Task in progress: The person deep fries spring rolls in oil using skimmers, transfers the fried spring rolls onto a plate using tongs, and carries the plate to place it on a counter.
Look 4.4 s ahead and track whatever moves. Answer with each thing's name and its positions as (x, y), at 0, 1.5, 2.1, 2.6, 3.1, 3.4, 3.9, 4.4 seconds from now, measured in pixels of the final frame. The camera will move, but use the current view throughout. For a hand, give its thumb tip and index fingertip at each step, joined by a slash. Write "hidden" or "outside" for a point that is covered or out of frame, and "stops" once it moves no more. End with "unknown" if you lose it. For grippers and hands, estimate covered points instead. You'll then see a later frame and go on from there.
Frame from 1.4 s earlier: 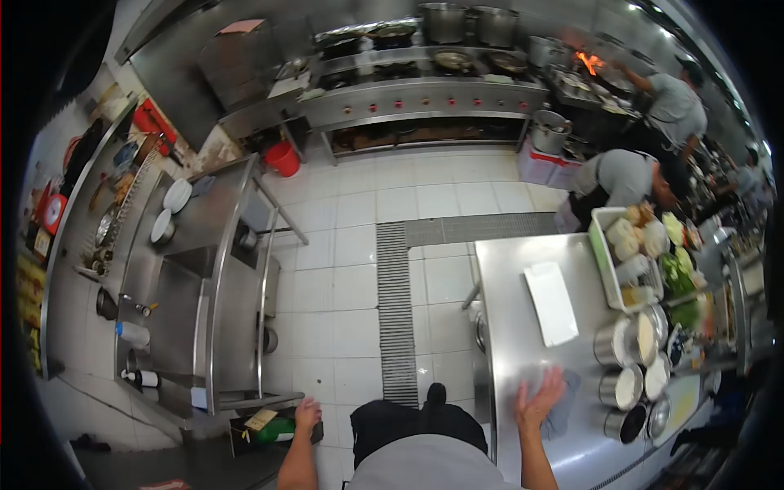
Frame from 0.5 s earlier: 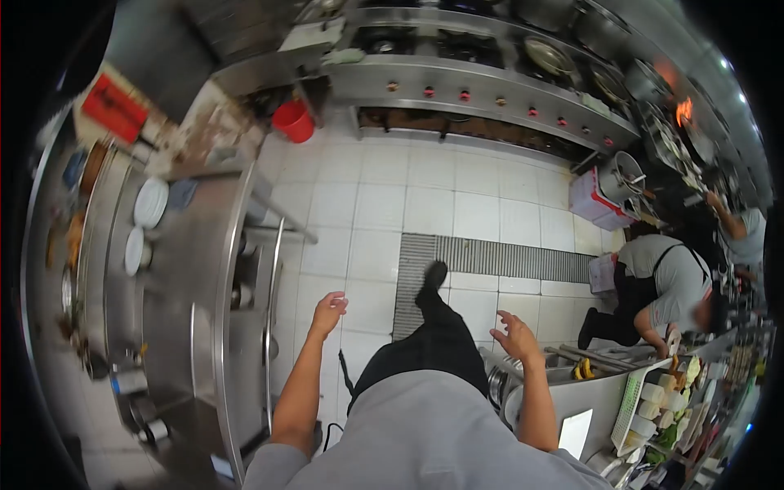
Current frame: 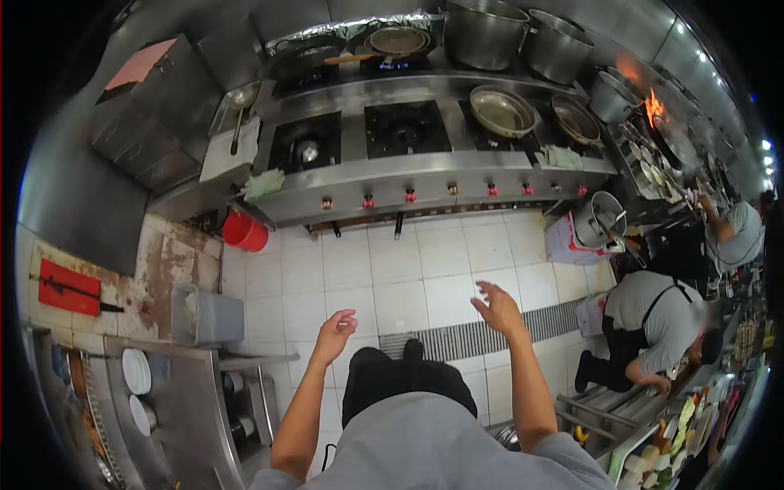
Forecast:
large mesh skimmer with wooden handle: (387, 44) (382, 37) (382, 37) (374, 36) (370, 25) (367, 23) (358, 17) (365, 13)
small all-metal mesh skimmer: hidden outside (413, 20) (400, 25) (406, 23) (410, 17) (409, 9) (416, 6)
left hand: (355, 321)/(354, 311) (361, 46)/(361, 50) (363, 46)/(363, 50) (361, 48)/(360, 53) (349, 55)/(347, 55) (343, 55)/(341, 52) (334, 50)/(332, 47) (333, 47)/(334, 44)
right hand: (476, 298)/(481, 280) (430, 39)/(435, 45) (446, 53)/(453, 57) (437, 46)/(436, 50) (439, 45)/(439, 50) (440, 45)/(445, 51) (442, 39)/(449, 42) (443, 41)/(450, 47)

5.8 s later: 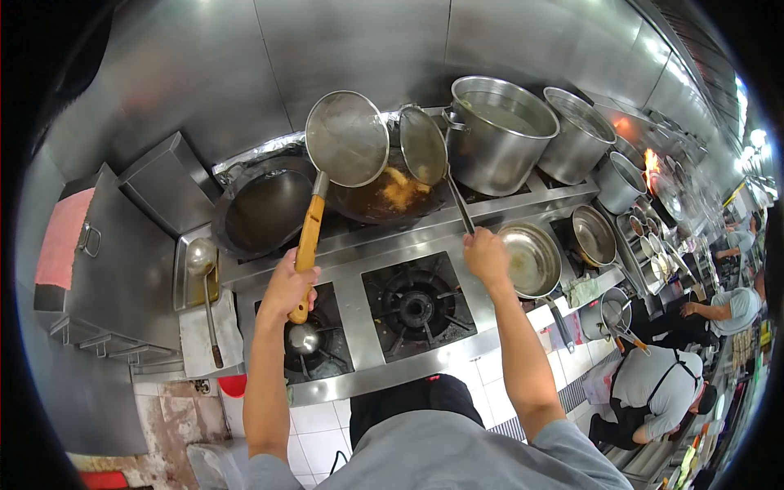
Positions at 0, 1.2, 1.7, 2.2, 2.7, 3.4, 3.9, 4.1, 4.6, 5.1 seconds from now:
large mesh skimmer with wooden handle: (341, 151) (344, 165) (323, 146) (335, 148) (338, 149) (344, 144) (329, 161) (331, 157) stops
small all-metal mesh skimmer: (426, 151) (430, 154) (409, 173) (409, 164) (430, 142) (426, 167) (397, 184) (389, 189) (398, 176) (398, 159)
batch of golden spring rolls: (402, 189) (402, 189) (402, 189) (402, 189) (402, 189) (402, 189) (363, 196) (365, 193) (377, 180) (379, 180)
left hand: (319, 269)/(314, 252) (319, 274)/(316, 258) (294, 272)/(292, 257) (307, 267)/(305, 256) (314, 262)/(312, 249) (313, 280)/(302, 253) (303, 294)/(291, 265) (302, 289)/(292, 262) (300, 282)/(289, 254) (308, 281)/(298, 254)
right hand: (467, 233)/(475, 237) (472, 237)/(479, 241) (441, 254)/(440, 264) (431, 244)/(432, 253) (458, 237)/(465, 245) (456, 234)/(462, 239) (431, 244)/(430, 250) (420, 246)/(418, 253) (440, 242)/(438, 251) (444, 217)/(454, 217)

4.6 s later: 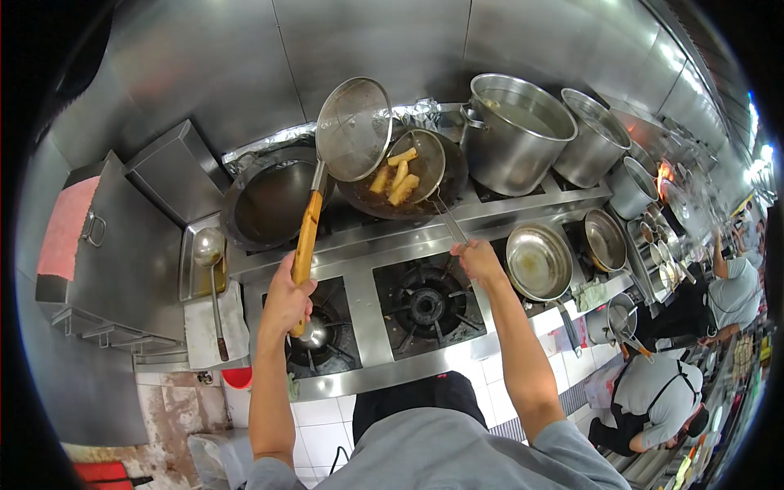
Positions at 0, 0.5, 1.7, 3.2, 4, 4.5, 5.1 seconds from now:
large mesh skimmer with wooden handle: (347, 142) (349, 144) (374, 131) (360, 133) (264, 153) (156, 228) (163, 257)
small all-metal mesh skimmer: (416, 173) (416, 155) (456, 131) (437, 140) (409, 147) (389, 151) (381, 164)
left hand: (314, 279)/(302, 249) (322, 278)/(312, 249) (348, 275)/(330, 244) (322, 276)/(311, 244) (246, 299)/(247, 278) (169, 367)/(165, 348) (191, 359)/(175, 343)
right hand: (456, 242)/(455, 251) (462, 216)/(472, 217) (498, 226)/(501, 233) (461, 249)/(464, 256) (435, 255)/(433, 263) (405, 252)/(402, 256) (412, 265)/(411, 275)

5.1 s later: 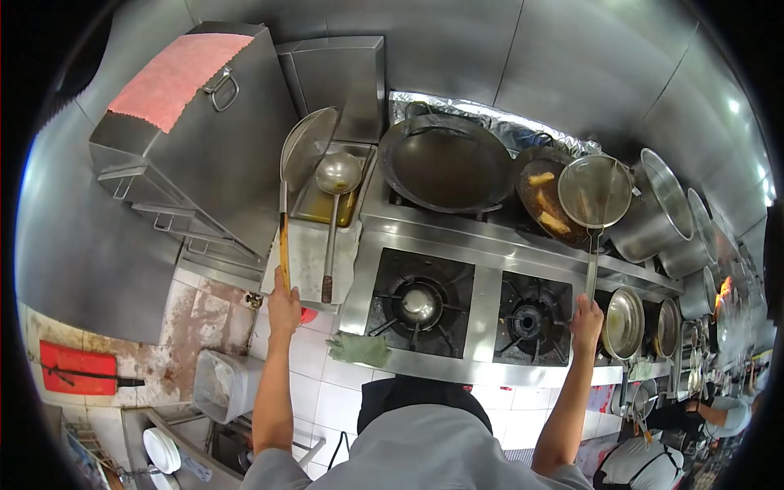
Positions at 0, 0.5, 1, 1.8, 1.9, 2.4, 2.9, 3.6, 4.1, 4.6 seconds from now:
large mesh skimmer with wooden handle: (301, 162) (318, 176) (321, 176) (321, 176) (321, 176) (321, 176) (321, 176) (335, 187) stops
small all-metal mesh skimmer: (595, 198) (586, 198) (595, 199) (613, 198) (617, 196) (608, 201) (589, 211) (585, 202) (594, 200) (593, 199)
steel ladle with dark handle tip: (337, 186) (337, 186) (337, 186) (328, 181) (319, 177) (307, 174) (321, 176) (337, 191) stops
batch of golden spring rolls: (549, 203) (549, 203) (549, 203) (549, 203) (549, 203) (549, 203) (549, 203) (553, 194) (572, 206) (598, 223)
left hand: (290, 288)/(277, 263) (296, 277)/(298, 277) (354, 278)/(326, 270) (296, 267)/(287, 265) (298, 267)/(288, 266) (288, 267)/(276, 270) (299, 266)/(289, 274) (315, 280)/(294, 260) (342, 310)/(331, 289) (397, 347)/(388, 328)
right hand: (585, 292)/(577, 299) (577, 293)/(571, 300) (585, 292)/(578, 300) (601, 293)/(594, 300) (606, 292)/(602, 299) (609, 280)/(611, 286) (616, 282)/(616, 290) (590, 268)/(586, 273) (617, 271)/(614, 278) (629, 284)/(632, 287)

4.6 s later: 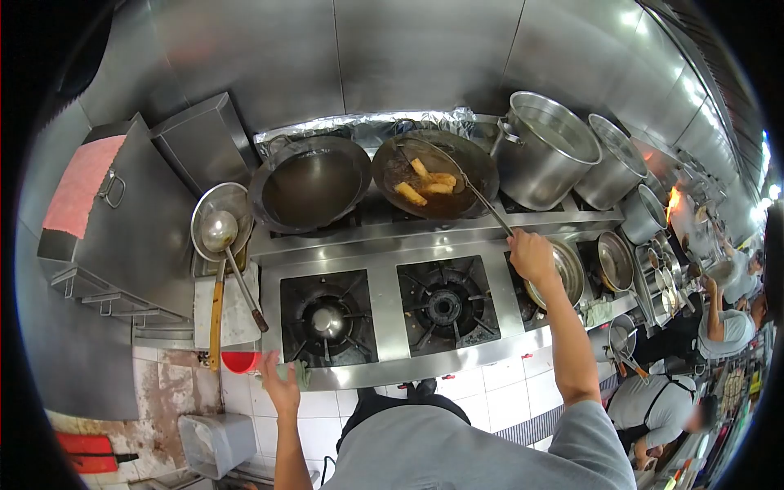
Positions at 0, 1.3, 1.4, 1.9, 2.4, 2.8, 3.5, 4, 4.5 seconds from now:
small all-metal mesh skimmer: (435, 164) (439, 175) (454, 164) (486, 157) (466, 167) (444, 181) (445, 174) (452, 179) (433, 186)
left hand: (290, 366)/(276, 351) (324, 372)/(317, 356) (323, 374)/(317, 357) (317, 380)/(310, 363) (325, 380)/(319, 365) (350, 386)/(343, 371) (392, 411)/(385, 399) (372, 401)/(363, 390) (370, 409)/(362, 396)
right hand: (511, 236)/(518, 237) (531, 263)/(539, 269) (538, 262)/(545, 268) (548, 252)/(553, 258) (518, 240)/(518, 249) (510, 231)/(509, 238) (484, 233)/(482, 240) (513, 229)/(513, 236) (471, 244)/(469, 250)

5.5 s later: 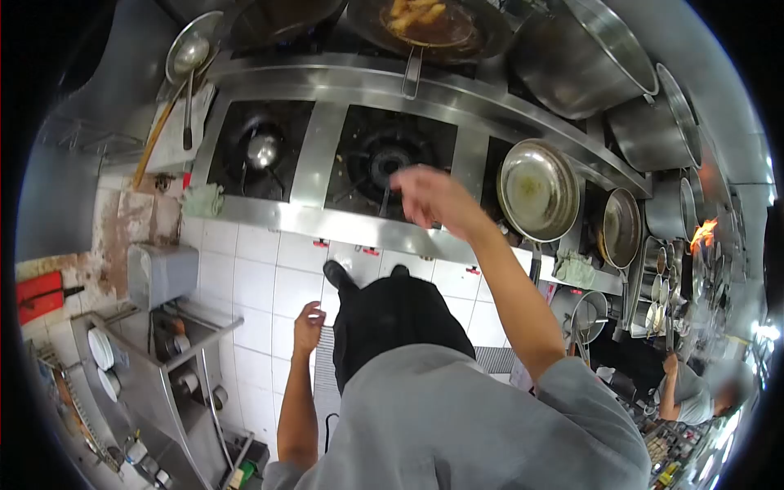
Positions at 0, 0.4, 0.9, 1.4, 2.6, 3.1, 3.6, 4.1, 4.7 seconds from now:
small all-metal mesh skimmer: (425, 27) (425, 27) (425, 27) (425, 27) (425, 27) (425, 27) (425, 27) (424, 23) (438, 16)
batch of golden spring rolls: (414, 12) (414, 12) (414, 12) (414, 12) (414, 12) (414, 12) (414, 12) (421, 8) outside
left hand: (324, 313)/(319, 302) (303, 369)/(297, 365) (315, 343)/(309, 337) (321, 366)/(315, 362) (312, 340)/(306, 335) (313, 346)/(310, 343) (291, 329)/(287, 324) (255, 319)/(252, 315) (251, 308)/(246, 302)
right hand: (406, 180)/(396, 183) (420, 263)/(433, 261) (417, 254)/(426, 250) (425, 253)/(423, 254) (430, 254)/(425, 255) (430, 252)/(426, 254) (434, 141)/(399, 158) (396, 54)/(385, 60) (433, 78)/(426, 89)

